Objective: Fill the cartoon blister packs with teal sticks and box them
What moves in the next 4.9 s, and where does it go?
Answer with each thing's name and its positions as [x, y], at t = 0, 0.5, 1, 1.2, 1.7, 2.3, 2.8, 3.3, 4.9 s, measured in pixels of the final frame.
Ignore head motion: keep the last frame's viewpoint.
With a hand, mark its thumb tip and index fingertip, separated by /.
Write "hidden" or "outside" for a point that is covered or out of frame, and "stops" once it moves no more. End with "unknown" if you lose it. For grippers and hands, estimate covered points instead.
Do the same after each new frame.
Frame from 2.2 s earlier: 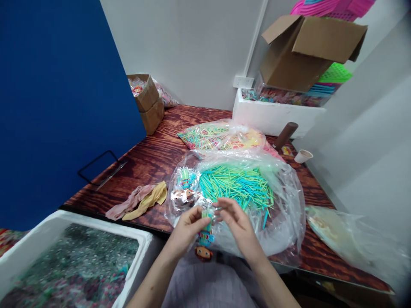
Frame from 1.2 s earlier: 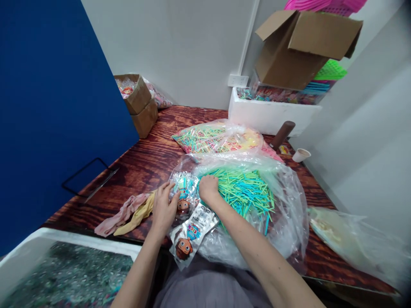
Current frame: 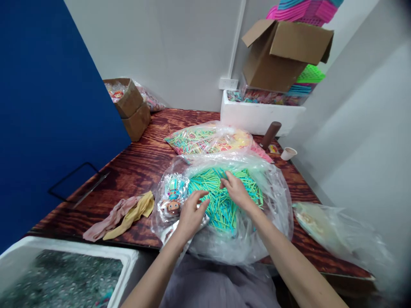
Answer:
cartoon-printed clear pack: [176, 231] [176, 231] [176, 231] [176, 231] [189, 228] [193, 230] [173, 222] [189, 233] [179, 251]
bunch of teal and green sticks: [223, 178] [215, 197] [220, 217] [220, 224] [222, 227] [224, 229] [224, 229] [224, 228] [229, 220]
left hand: [208, 199]/[210, 194] [207, 191]/[204, 182] [224, 221]/[223, 198] [218, 234]/[221, 215] [189, 228]/[181, 220] [184, 225]/[185, 224] [166, 213]/[165, 211] [187, 216]/[189, 217] [184, 227]/[187, 230]
right hand: [222, 180]/[223, 184] [209, 198]/[213, 201] [213, 220]/[210, 220] [216, 228]/[210, 227] [219, 228]/[214, 226] [220, 229]/[215, 228] [220, 229]/[214, 227] [220, 229]/[215, 227] [225, 218]/[222, 217]

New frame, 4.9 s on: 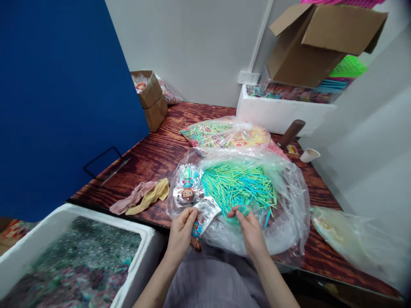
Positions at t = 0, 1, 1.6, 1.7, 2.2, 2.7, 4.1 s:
cartoon-printed clear pack: [196, 228] [207, 232] [208, 233] [208, 244] [189, 183] [185, 184] [178, 185]
bunch of teal and green sticks: [241, 212] [218, 210] [212, 225] [211, 236] hidden hidden hidden
left hand: [198, 212]/[200, 215] [209, 219]/[211, 213] [211, 221]/[212, 214] [213, 223]/[215, 218] [187, 169]/[185, 162] [182, 177]/[180, 168] [224, 184]/[225, 180]
right hand: [237, 209]/[234, 209] [223, 204]/[218, 193] [214, 214]/[211, 221] [210, 218]/[206, 225] [221, 200]/[218, 204] [210, 179]/[208, 178] [234, 193]/[238, 196]

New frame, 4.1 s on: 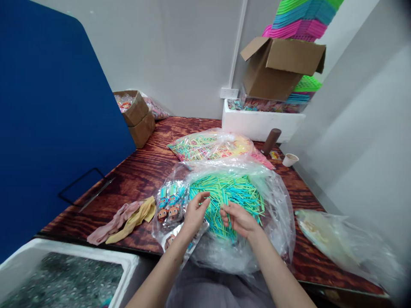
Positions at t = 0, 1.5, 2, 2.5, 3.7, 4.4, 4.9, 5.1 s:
cartoon-printed clear pack: [180, 240] [180, 240] [180, 240] [180, 240] [184, 241] [183, 253] [186, 260] [185, 257]
bunch of teal and green sticks: [227, 211] [234, 234] [233, 236] [235, 234] [231, 237] stops
left hand: [210, 198]/[212, 193] [235, 249]/[234, 219] outside/[231, 298] unknown
right hand: [221, 206]/[226, 209] [229, 237]/[225, 230] [228, 234]/[222, 235] [228, 233]/[224, 231] [225, 234]/[221, 234] stops

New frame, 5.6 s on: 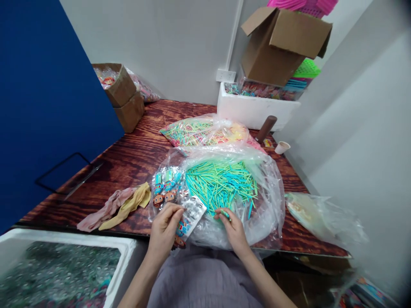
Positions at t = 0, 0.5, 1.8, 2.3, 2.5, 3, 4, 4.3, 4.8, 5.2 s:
cartoon-printed clear pack: [180, 227] [194, 231] [194, 231] [188, 240] [180, 227] [170, 186] [171, 185] [152, 193] stops
bunch of teal and green sticks: [225, 215] [221, 186] [198, 223] [192, 231] [183, 219] hidden hidden hidden hidden hidden
bunch of teal and green sticks: hidden hidden hidden hidden hidden hidden [225, 172] [225, 182] [220, 206] [225, 214]
left hand: [182, 211]/[185, 214] [197, 216]/[203, 216] [194, 217]/[197, 211] [192, 221]/[196, 217] [183, 207]/[181, 211] [164, 169]/[163, 168] [168, 177]/[168, 171] [203, 183]/[204, 173] [210, 201]/[213, 193] [191, 220]/[192, 207]
right hand: [220, 213]/[216, 212] [219, 180]/[216, 181] [205, 205]/[199, 212] [195, 217]/[188, 221] [205, 195]/[198, 199] [205, 178]/[203, 178] [223, 173]/[225, 178] [223, 187]/[227, 193] [217, 207]/[217, 210] [221, 214]/[217, 216]

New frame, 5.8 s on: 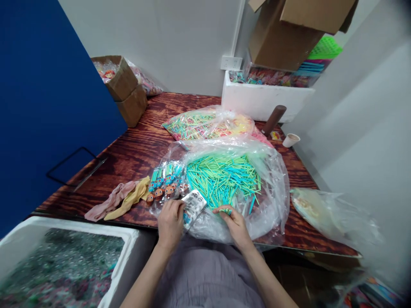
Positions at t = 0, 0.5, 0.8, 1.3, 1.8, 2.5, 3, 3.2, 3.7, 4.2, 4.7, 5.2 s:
cartoon-printed clear pack: [188, 212] [183, 209] [177, 215] [184, 218] [176, 224] [192, 233] [188, 244] [190, 237] [191, 236] [189, 228] [178, 235] [154, 228]
bunch of teal and green sticks: [225, 211] [227, 211] [227, 211] [227, 211] [222, 216] [228, 189] [211, 201] [210, 200] [205, 200] [201, 211] [193, 217] [177, 210]
left hand: [184, 204]/[186, 205] [181, 203]/[184, 192] [174, 201]/[177, 203] [183, 206]/[185, 204] [177, 203]/[176, 211] [198, 215]/[202, 224] [198, 218]/[202, 227] [199, 219]/[206, 223] [199, 214]/[203, 220] [200, 210]/[203, 205] [193, 212]/[197, 210] [178, 205]/[185, 203]
right hand: [221, 211]/[216, 212] [222, 211]/[217, 212] [221, 212]/[217, 212] [221, 212]/[217, 212] [219, 216]/[213, 217] [228, 185]/[226, 185] [209, 194]/[206, 197] [203, 196]/[201, 202] [200, 195]/[195, 199] [204, 196]/[200, 203] [193, 210]/[194, 213] [177, 198]/[175, 207]

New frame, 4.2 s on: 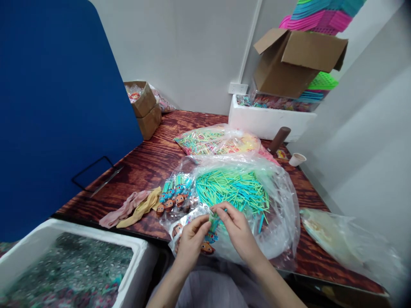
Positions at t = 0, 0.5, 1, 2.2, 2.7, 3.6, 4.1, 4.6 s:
cartoon-printed clear pack: [210, 234] [204, 238] [190, 230] [178, 195] stops
bunch of teal and green sticks: [214, 223] [206, 228] [192, 219] hidden hidden hidden hidden hidden
left hand: [212, 222]/[215, 218] [206, 223]/[209, 222] [193, 215]/[198, 214] [173, 193]/[163, 194] [176, 192]/[167, 195] stops
right hand: [218, 208]/[213, 214] [207, 221]/[208, 225] [194, 208]/[191, 216] [191, 188]/[195, 192] [192, 187]/[192, 190] unknown

